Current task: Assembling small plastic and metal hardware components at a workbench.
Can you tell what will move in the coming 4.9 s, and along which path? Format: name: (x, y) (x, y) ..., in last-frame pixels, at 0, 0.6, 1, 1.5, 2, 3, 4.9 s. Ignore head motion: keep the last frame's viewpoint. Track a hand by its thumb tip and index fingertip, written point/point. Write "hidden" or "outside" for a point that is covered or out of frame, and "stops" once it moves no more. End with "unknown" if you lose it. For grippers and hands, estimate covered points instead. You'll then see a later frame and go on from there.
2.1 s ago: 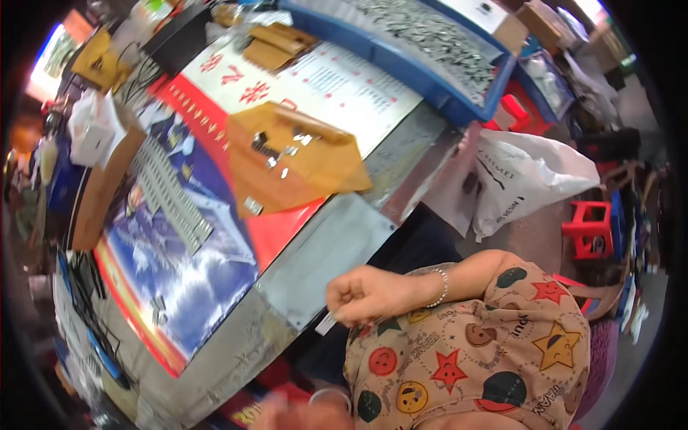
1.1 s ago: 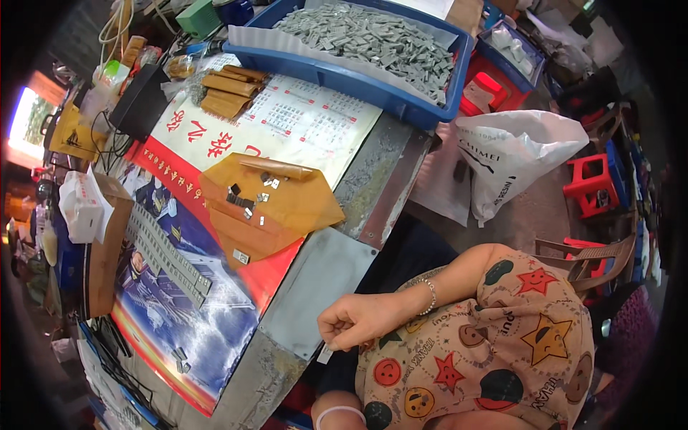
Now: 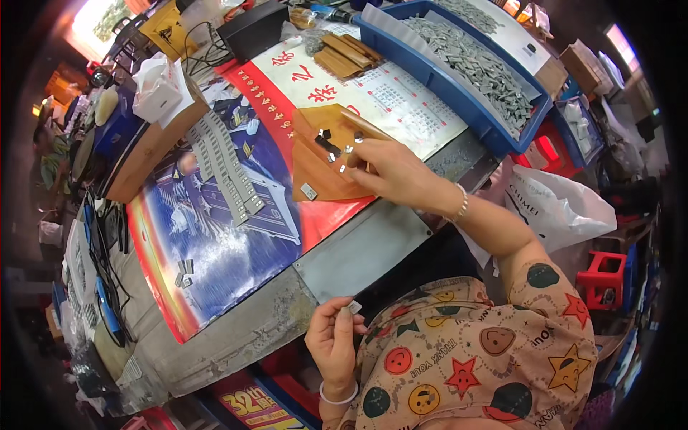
small gray plastic housing: (354, 307) (363, 306) (374, 311) (374, 308) (375, 301) (374, 302) (370, 303)
tiny metal clip: hidden hidden hidden (374, 276) (371, 291) stops
left hand: (345, 309)/(347, 299) (355, 311)/(358, 298) (365, 312)/(368, 303) (366, 305)/(364, 291) (369, 299)/(366, 296) (366, 298)/(369, 295) (364, 307)/(365, 291)
right hand: (354, 176)/(357, 170) (345, 169)/(344, 163) (356, 197)/(355, 190) (380, 272)/(374, 265) (384, 289)/(377, 279) (378, 291)/(381, 288) (374, 289)/(376, 289)

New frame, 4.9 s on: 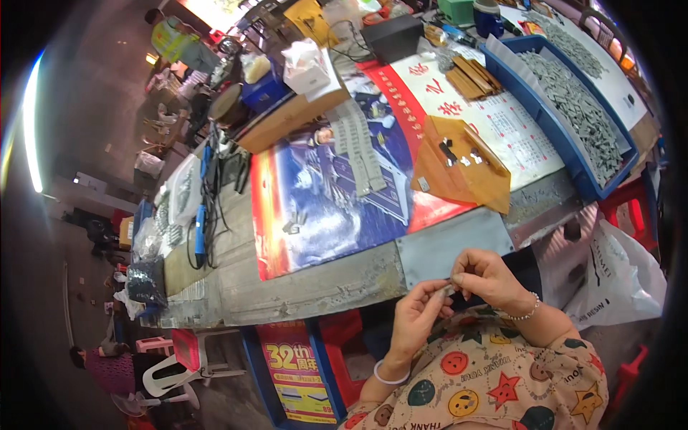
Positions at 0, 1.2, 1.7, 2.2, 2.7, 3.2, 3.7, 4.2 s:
small gray plastic housing: (447, 290) (432, 289) (432, 291) (435, 291) (437, 292) (437, 299) (442, 294) (442, 296)
tiny metal clip: (448, 281) (435, 283) (434, 284) (434, 285) (435, 285) hidden hidden hidden
left hand: (441, 293)/(446, 281) (429, 290)/(427, 277) (428, 293)/(422, 274) (431, 295)/(426, 278) (434, 296)/(426, 283) (434, 299)/(427, 289) (434, 296)/(429, 283) (434, 296)/(429, 282)
right hand: (455, 277)/(457, 279) (443, 284)/(445, 285) (442, 283)/(446, 281) (444, 286)/(449, 285) (442, 288)/(447, 282) (439, 287)/(439, 287) (445, 279)/(440, 290) (442, 286)/(438, 287)

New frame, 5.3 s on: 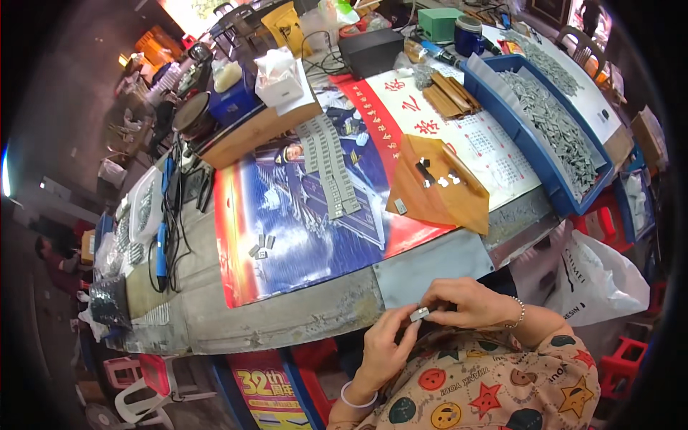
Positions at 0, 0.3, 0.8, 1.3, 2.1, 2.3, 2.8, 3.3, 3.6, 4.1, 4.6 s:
small gray plastic housing: (419, 314) (421, 319) (337, 261) (307, 185) (311, 179) (312, 177) (313, 173) hidden hidden hidden hidden
left hand: (416, 322)/(414, 305) (418, 324)/(418, 311) (336, 265)/(332, 256) (307, 192)/(303, 183) (306, 183)/(304, 179) (307, 181)/(305, 178) (307, 177)/(305, 174) (338, 240)/(337, 236) (418, 304)/(423, 297) (468, 331)/(470, 324) (475, 327)/(477, 318)
right hand: (434, 317)/(428, 305) (436, 322)/(430, 310) (446, 279)/(447, 267) (448, 270)/(450, 262) (448, 268)/(449, 261) unknown

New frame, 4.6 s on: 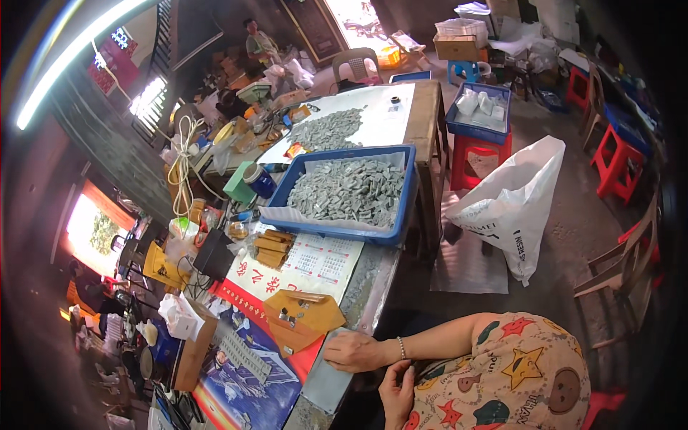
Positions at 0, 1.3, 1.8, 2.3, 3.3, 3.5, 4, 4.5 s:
small gray plastic housing: hidden hidden hidden hidden hidden hidden (236, 414) (332, 413)
left hand: (411, 369)/(408, 363) (405, 373)/(401, 366) (398, 377)/(395, 369) (336, 425)/(331, 421) (251, 417)/(241, 407) (250, 418)/(239, 408) (254, 416)/(240, 413) (332, 415)/(313, 409)
right hand: (331, 362)/(333, 358) (334, 361)/(334, 358) (333, 359)/(332, 354) (340, 354)/(334, 352) (336, 362)/(336, 357) (334, 363)/(335, 358) (334, 361)/(336, 357) (332, 387)/(331, 382)

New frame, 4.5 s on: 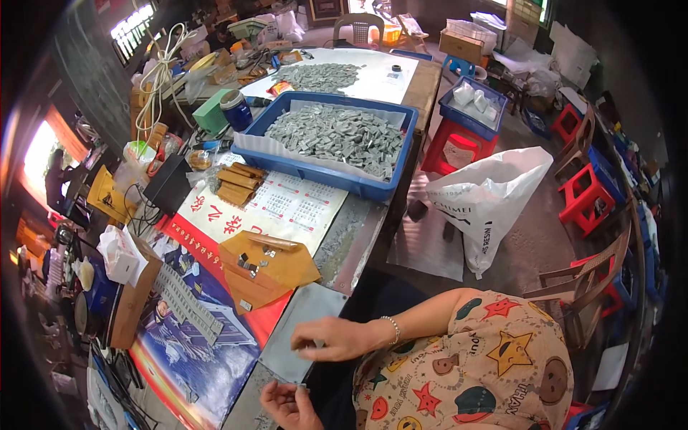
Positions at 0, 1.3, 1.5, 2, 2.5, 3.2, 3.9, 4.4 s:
small gray plastic housing: (300, 387) (309, 373) (307, 374) (309, 375) (313, 377) (321, 378) (321, 381) hidden
left hand: (300, 389)/(277, 381) (308, 374)/(302, 368) (308, 375)/(306, 369) (306, 380)/(303, 375) (308, 382)/(302, 374) (314, 383)/(310, 377) (316, 385)/(315, 378) unknown
right hand: (303, 356)/(301, 349) (314, 371)/(312, 370) (316, 372)/(313, 370) (313, 372)/(312, 368) (324, 357)/(321, 355) (310, 270)/(305, 263) (291, 239)/(285, 232) (307, 250)/(296, 244)

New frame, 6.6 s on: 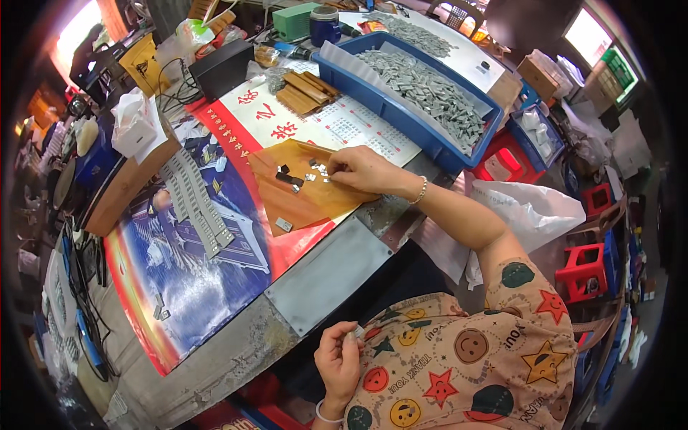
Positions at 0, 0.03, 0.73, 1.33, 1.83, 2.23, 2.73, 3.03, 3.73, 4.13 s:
tiny metal clip: hidden hidden hidden hidden hidden hidden (352, 308) (351, 317) (344, 323) (347, 324)
right hand: (338, 174)/(335, 170) (337, 175)/(335, 171) (337, 182)/(335, 175) (333, 185)/(334, 180) (330, 187)/(330, 183) (352, 264)/(349, 259) (359, 304)/(352, 304) (357, 311)/(352, 312) (346, 304)/(343, 313) (355, 318)/(353, 314)

